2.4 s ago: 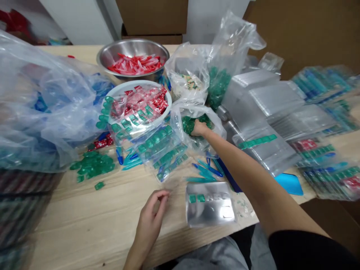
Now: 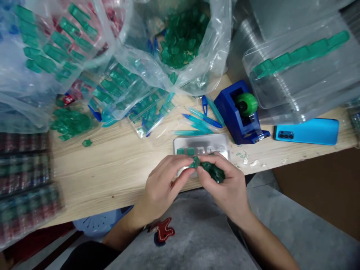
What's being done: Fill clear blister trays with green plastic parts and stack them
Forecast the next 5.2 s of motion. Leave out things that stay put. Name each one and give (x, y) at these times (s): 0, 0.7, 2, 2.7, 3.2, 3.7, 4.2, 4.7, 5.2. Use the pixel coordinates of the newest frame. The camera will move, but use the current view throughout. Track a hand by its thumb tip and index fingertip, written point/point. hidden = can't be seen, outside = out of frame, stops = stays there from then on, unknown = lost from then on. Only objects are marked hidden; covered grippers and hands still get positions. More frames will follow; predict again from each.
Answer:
handful of green plastic parts: (213, 172) (207, 173) (221, 183) (224, 181) (229, 162) (220, 152) (226, 169) (231, 175) (242, 183)
green plastic part: (195, 162) (195, 163) (205, 185) (207, 167) (215, 155) (208, 151) stops
green plastic part: hidden hidden hidden hidden hidden hidden hidden (207, 167) (214, 178)
left hand: (190, 170)/(193, 163) (195, 174)/(196, 168) (199, 187)/(204, 190) (209, 177)/(205, 172) (195, 166)/(203, 162) (186, 157)/(193, 154) (196, 163)/(201, 157) (208, 172)/(206, 163) (205, 180)/(212, 180)
right hand: (199, 167)/(194, 162) (198, 168)/(190, 166) (211, 177)/(211, 185) (210, 175)/(200, 160) (220, 161)/(211, 151) (219, 152)/(207, 145) (209, 162)/(202, 144) (211, 168)/(206, 162) (222, 174)/(218, 178)

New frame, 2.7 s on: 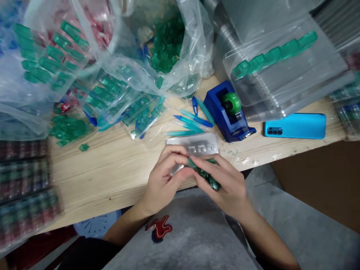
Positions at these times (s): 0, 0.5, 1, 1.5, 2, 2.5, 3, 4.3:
handful of green plastic parts: (207, 175) (218, 159) (211, 150) (212, 164) (216, 169) (224, 176) (223, 178) (216, 164)
green plastic part: (191, 163) (205, 153) (200, 149) stops
green plastic part: hidden hidden hidden hidden (194, 164) (199, 174) (200, 179) (192, 167)
left hand: (193, 171)/(191, 168) (185, 164)/(192, 160) (177, 156)/(183, 152) (185, 161)/(189, 154) (196, 168)/(192, 159) (193, 176)/(197, 175) (197, 184)/(204, 170) (182, 163)/(180, 171)
right hand: (196, 171)/(183, 156) (210, 158)/(202, 149) (209, 150)/(199, 144) (196, 159)/(191, 142) (198, 164)/(193, 159) (207, 169)/(202, 173) (206, 171)/(200, 172) (200, 163)/(202, 166)

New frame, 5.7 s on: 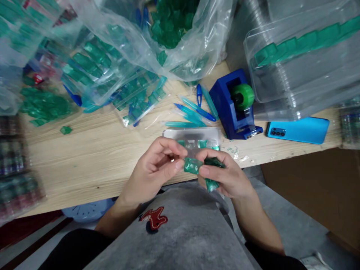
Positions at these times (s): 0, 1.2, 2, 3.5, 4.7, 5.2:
handful of green plastic parts: (213, 173) (219, 142) (231, 161) (240, 178) (242, 174) (230, 154)
green plastic part: (192, 166) (192, 144) stops
green plastic part: (215, 148) hidden (214, 152) (221, 172) (220, 167) (214, 147)
left hand: (184, 162)/(183, 153) (190, 148)/(198, 143) (199, 152)/(200, 136) (215, 167)/(219, 170) (211, 161)/(212, 167) (211, 145)/(219, 141)
right hand: (195, 168)/(197, 169) (206, 140)/(207, 138) (219, 154)/(216, 146) (225, 166)/(221, 168) (231, 166)/(226, 169) (220, 149)/(216, 149)

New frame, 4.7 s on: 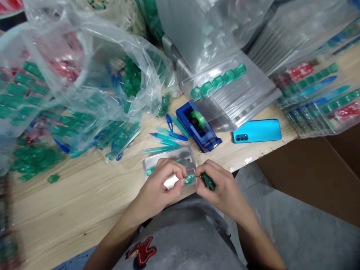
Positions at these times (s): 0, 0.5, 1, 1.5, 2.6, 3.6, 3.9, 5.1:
clear blister tray: (170, 167) (170, 167) (170, 167) (170, 167) (170, 167) (170, 167) (168, 168) (191, 199)
handful of green plastic parts: (208, 181) (203, 165) (201, 163) (200, 166) (193, 171) (220, 190) (203, 207) (199, 257)
green plastic part: (178, 161) (178, 161) (178, 161) (178, 161) (178, 161) (178, 161) (176, 159) (192, 160)
green plastic part: (168, 165) (168, 165) (168, 165) (168, 165) (168, 165) (168, 165) (165, 162) (169, 174)
green plastic part: (190, 179) (187, 162) (189, 160) (187, 159) (187, 159) (187, 159) (185, 156) (211, 154)
left hand: (180, 175)/(180, 180) (183, 160)/(187, 156) (188, 162)/(191, 158) (153, 164)/(159, 155) (170, 182)/(172, 175) (168, 185)/(168, 192) (164, 189)/(166, 194) (138, 195)/(174, 184)
right hand: (198, 175)/(194, 179) (193, 162)/(190, 163) (194, 159)/(191, 159) (190, 162)/(186, 154) (187, 165)/(183, 152) (206, 186)/(203, 179) (187, 202)/(184, 199) (186, 235)/(164, 178)

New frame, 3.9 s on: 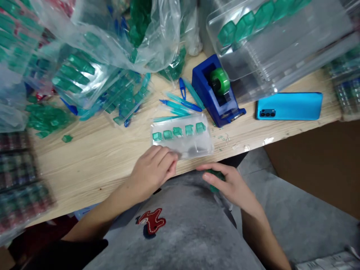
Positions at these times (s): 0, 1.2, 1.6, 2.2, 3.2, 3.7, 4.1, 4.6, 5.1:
clear blister tray: (180, 138) (217, 163) (216, 153) (239, 172) (164, 143) (181, 133) (193, 141) (211, 140) (190, 143)
handful of green plastic parts: (215, 180) (230, 226) (223, 205) (211, 191) (174, 177) (217, 191) hidden (190, 189) (186, 180)
green plastic part: (167, 134) hidden (174, 139) hidden (139, 142) (164, 111) (168, 105) hidden hidden
green plastic part: (189, 130) (218, 120) (243, 131) (236, 161) (170, 129) (209, 107) (229, 102) (218, 121) (194, 125)
green plastic part: (177, 131) (189, 133) (202, 136) (196, 159) (150, 137) (186, 107) (200, 99) (181, 121) hidden
green plastic part: (200, 127) (249, 113) (282, 127) (282, 171) (186, 122) (225, 107) (247, 101) (251, 121) (214, 121)
left hand: (175, 158)/(176, 163) (151, 149)/(199, 140) unknown
right hand: (199, 173)/(195, 171) (211, 200)/(182, 137) (214, 192)/(205, 138) (202, 187)/(185, 150) (164, 163)/(157, 145) (214, 150)/(178, 124) (244, 161)/(186, 119) (189, 172)/(181, 131) (177, 163)/(172, 141)

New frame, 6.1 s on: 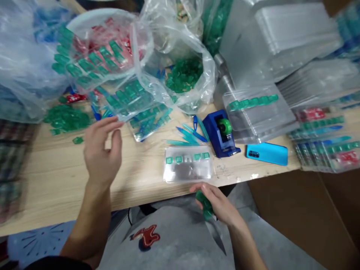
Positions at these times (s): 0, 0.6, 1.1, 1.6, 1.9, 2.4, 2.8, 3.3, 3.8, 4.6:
handful of green plastic parts: (205, 204) (215, 190) (213, 182) (210, 192) (206, 194) (206, 190) (230, 189) (232, 185) (238, 187) (199, 208)
green plastic part: hidden hidden (194, 180) (190, 178) (189, 177) (184, 179) (184, 160) (189, 159) stops
left hand: (116, 132)/(123, 123) (206, 203)/(209, 184) (190, 181)/(196, 172) (183, 180)/(190, 176) (179, 186)/(188, 180) (177, 184)/(181, 181) (180, 165)/(188, 165) (192, 164)/(192, 158) (186, 179)/(183, 182) (183, 178)/(180, 185)
right hand: (200, 182)/(190, 192) (229, 162)/(198, 162) (198, 183)/(197, 171) (191, 185)/(191, 181) (194, 183)/(189, 183) (189, 185)/(186, 183) (216, 179)/(214, 181) (220, 177)/(218, 178) (226, 178)/(223, 179) (186, 207)/(184, 210)

